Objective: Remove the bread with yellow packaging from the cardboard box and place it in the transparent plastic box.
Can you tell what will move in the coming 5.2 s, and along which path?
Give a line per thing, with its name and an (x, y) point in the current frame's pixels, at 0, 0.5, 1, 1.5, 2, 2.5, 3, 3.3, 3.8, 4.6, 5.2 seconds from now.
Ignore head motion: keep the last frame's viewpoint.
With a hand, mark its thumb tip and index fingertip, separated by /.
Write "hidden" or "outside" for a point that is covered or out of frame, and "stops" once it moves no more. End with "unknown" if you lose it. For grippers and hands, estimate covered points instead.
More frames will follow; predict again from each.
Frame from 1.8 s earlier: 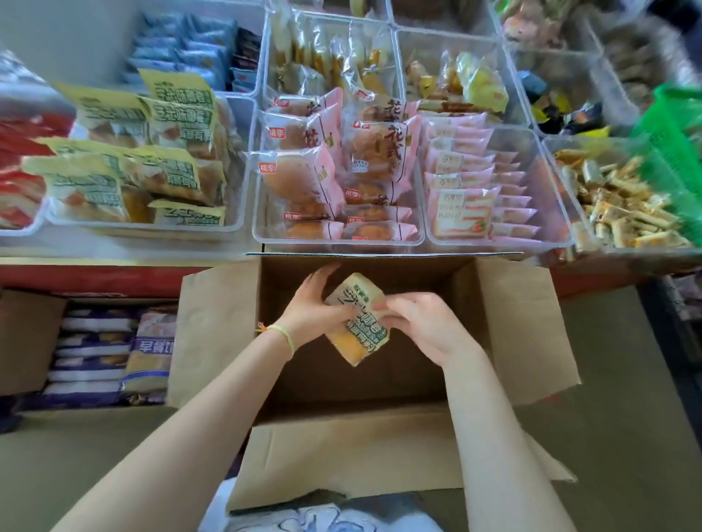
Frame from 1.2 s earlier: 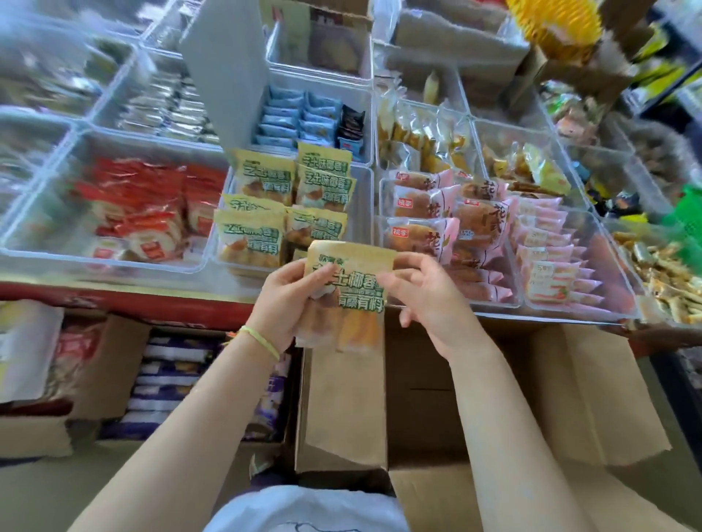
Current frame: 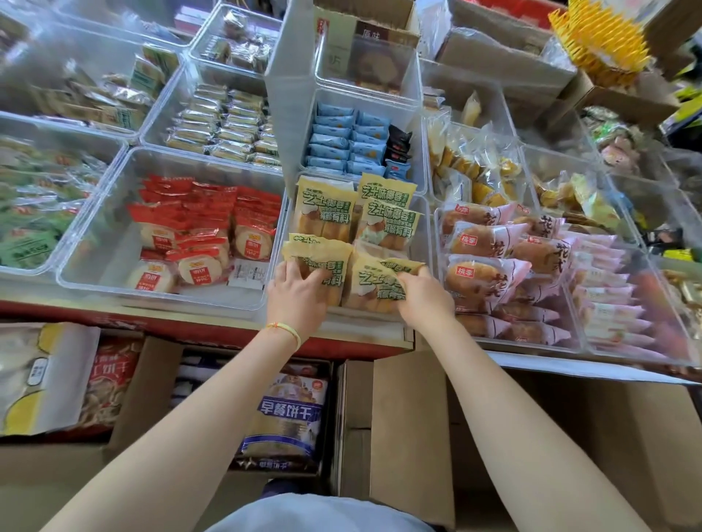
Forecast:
yellow bread packet: (316, 271) (317, 272) (316, 276) (314, 274) (303, 277) (315, 282) (315, 282) (315, 282) (318, 280) (321, 289) (316, 276)
yellow bread packet: (318, 240) (318, 240) (318, 240) (318, 240) (304, 245) (308, 245) (313, 242) (320, 235) (318, 235) (312, 250) (318, 237)
left hand: (321, 290)/(323, 272) (305, 279)/(269, 251) (320, 272)/(277, 243) (320, 270)/(280, 247) (270, 260)/(291, 279) (289, 242)/(291, 231) (306, 234)/(305, 231) (307, 218)/(300, 227) (302, 279)/(304, 269) (307, 279)/(304, 273) (304, 258)/(299, 257)
right hand: (399, 300)/(393, 275) (348, 298)/(360, 271) (353, 299)/(358, 268) (360, 301)/(359, 271) (307, 250)/(316, 273) (323, 242)/(309, 245) (338, 239)/(325, 241) (339, 225)/(332, 230) (338, 222)/(334, 223) (338, 252)/(327, 253) (352, 229)/(348, 237)

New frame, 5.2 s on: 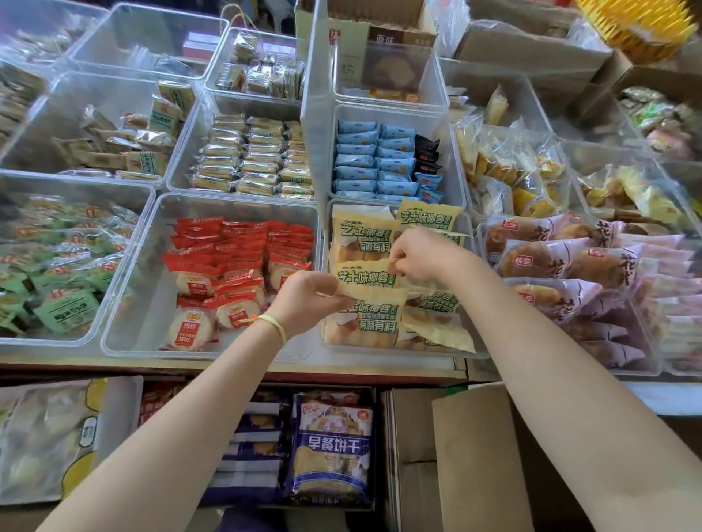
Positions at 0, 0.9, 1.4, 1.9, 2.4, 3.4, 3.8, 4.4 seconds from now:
left hand: (352, 303)/(345, 300) (338, 243)/(330, 226) (340, 252)/(339, 248) (349, 239)/(336, 225) (349, 244)/(334, 227) (349, 241)/(335, 229) (358, 250)/(329, 228) (340, 259)/(334, 260)
right hand: (399, 264)/(398, 276) (376, 228)/(367, 235) (373, 213)/(369, 206) (388, 198)/(386, 207) (380, 196)/(380, 204) (369, 235)/(372, 219) (385, 227)/(379, 231) (389, 232)/(383, 240)

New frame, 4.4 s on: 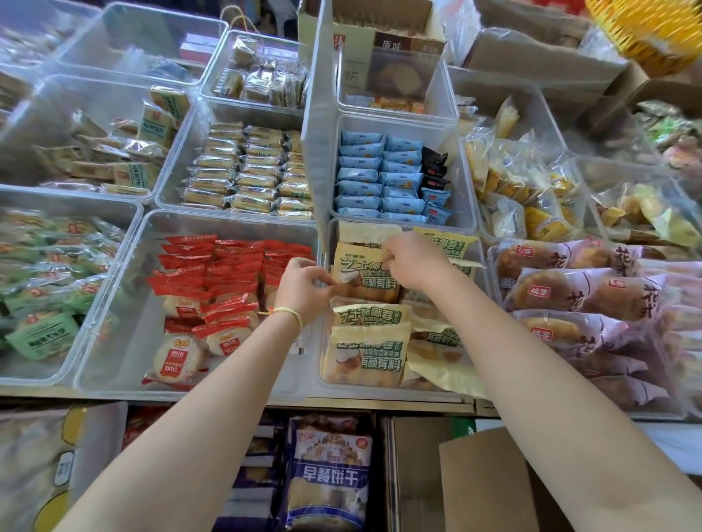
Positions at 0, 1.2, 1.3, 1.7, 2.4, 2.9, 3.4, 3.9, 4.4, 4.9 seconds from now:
yellow bread packet: (367, 354) (367, 354) (367, 354) (369, 357) (375, 362) (367, 355) (376, 362) (395, 368) stops
left hand: (342, 285)/(335, 287) (338, 298)/(340, 305) (337, 296)/(337, 312) (330, 341)/(339, 326) (347, 337)/(339, 350) (402, 365)/(402, 367) (400, 373)/(391, 372) (435, 366)/(441, 313) (446, 354)/(434, 292) (447, 353)/(431, 288)
right hand: (395, 259)/(389, 267) (391, 297)/(392, 310) (403, 294)/(401, 307) (402, 339)/(403, 318) (496, 397)/(484, 363) (456, 346)/(456, 354) (440, 346)/(442, 339) (495, 296)/(455, 307) (491, 265)/(445, 281) (483, 245)/(440, 261)

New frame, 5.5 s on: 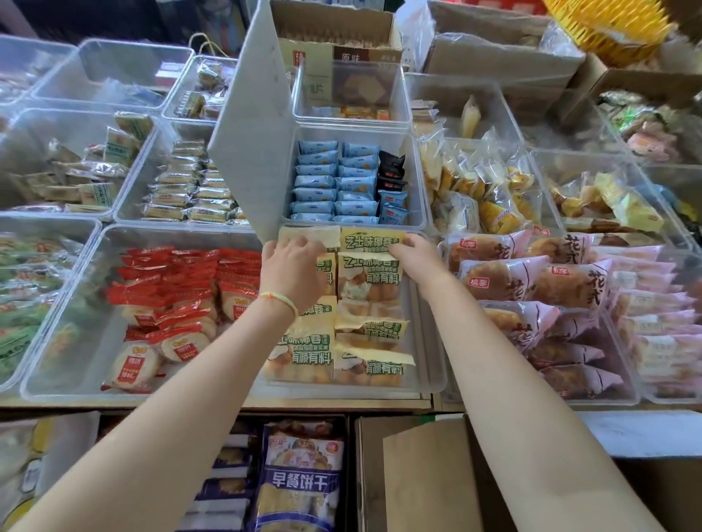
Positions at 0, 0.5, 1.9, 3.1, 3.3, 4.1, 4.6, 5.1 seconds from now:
yellow bread packet: (371, 364) (371, 364) (371, 364) (371, 364) (371, 364) (370, 350) (366, 358) (370, 362)
yellow bread packet: (369, 274) (371, 280) (377, 287) (371, 274) stops
left hand: (318, 267)/(322, 247) (324, 241)/(327, 244) (354, 287)/(347, 285) (350, 291)/(341, 300) (350, 297)/(349, 286) (345, 326)/(339, 325) (344, 335)/(342, 330) (314, 299)/(315, 293)
right hand: (388, 246)/(390, 239) (384, 266)/(390, 252) (385, 328)/(387, 315) (400, 308)/(392, 303) (393, 311)/(416, 298) (383, 340)/(393, 334) (382, 342)/(382, 336) (367, 295)/(370, 292)

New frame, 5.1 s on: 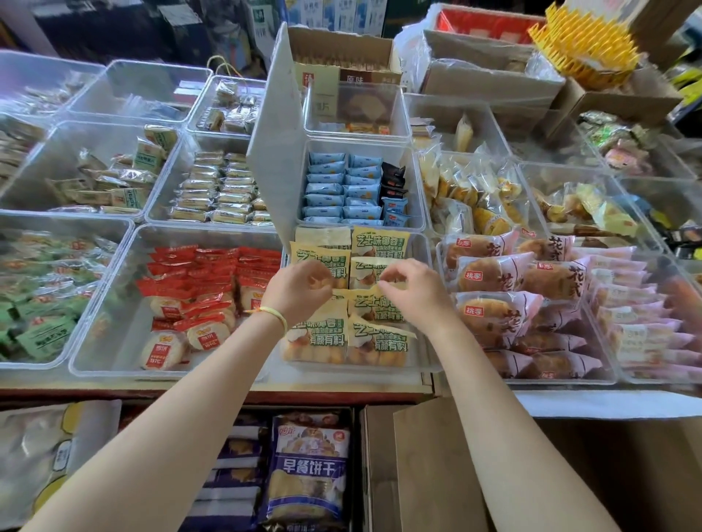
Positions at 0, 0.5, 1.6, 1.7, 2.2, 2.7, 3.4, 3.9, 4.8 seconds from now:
yellow bread packet: (327, 307) (327, 307) (327, 307) (327, 307) (327, 307) (327, 307) (327, 307) (318, 309) (312, 301)
left hand: (331, 286)/(331, 281) (325, 249)/(335, 237) (324, 257)/(314, 264) (336, 253)/(316, 264) (322, 251)/(334, 227) (318, 222)/(322, 230) (327, 223)/(327, 236) (336, 294)/(332, 295) (335, 311)/(335, 319)
right hand: (378, 281)/(380, 279) (359, 260)/(363, 244) (378, 254)/(362, 252) (366, 254)/(361, 253) (374, 239)/(370, 229) (387, 222)/(376, 226) (377, 228)/(372, 227) (344, 310)/(355, 302) (379, 314)/(373, 316)

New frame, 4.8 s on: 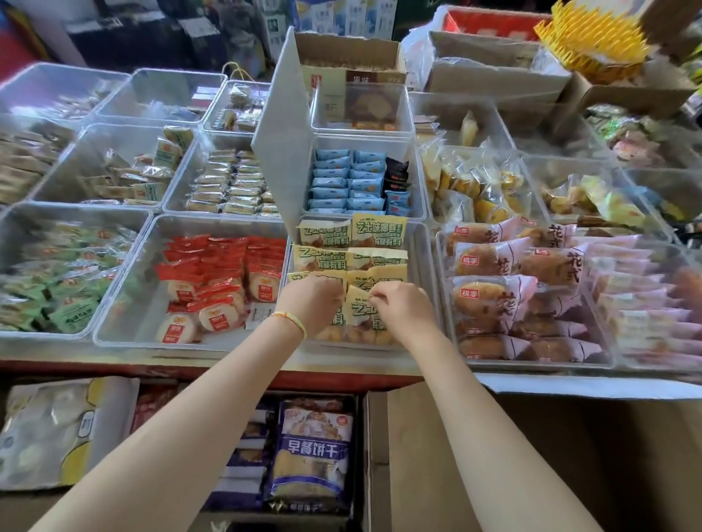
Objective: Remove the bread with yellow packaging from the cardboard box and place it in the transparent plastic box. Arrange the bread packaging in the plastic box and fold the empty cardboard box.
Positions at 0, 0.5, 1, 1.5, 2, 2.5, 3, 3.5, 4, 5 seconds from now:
pink bread packet: (491, 297) (491, 297) (491, 297) (493, 299) (482, 292) (484, 292) (488, 289) (484, 295) (485, 296) (477, 293)
left hand: (333, 289)/(333, 297) (369, 318)/(375, 319) (474, 344)/(478, 350) (487, 314)/(481, 292) (479, 296)/(465, 267) (501, 294)/(491, 265) (486, 305)/(499, 265) (467, 313)/(499, 265) (464, 304)/(476, 254) (469, 277)/(452, 272)
right hand: (374, 293)/(370, 296) (401, 311)/(397, 315) (574, 322)/(559, 333) (533, 289)/(533, 271) (518, 270)/(516, 281) (524, 264)/(514, 277) (517, 336)/(517, 341) (524, 339)/(533, 329) (522, 307)/(527, 284) (497, 291)/(516, 291)

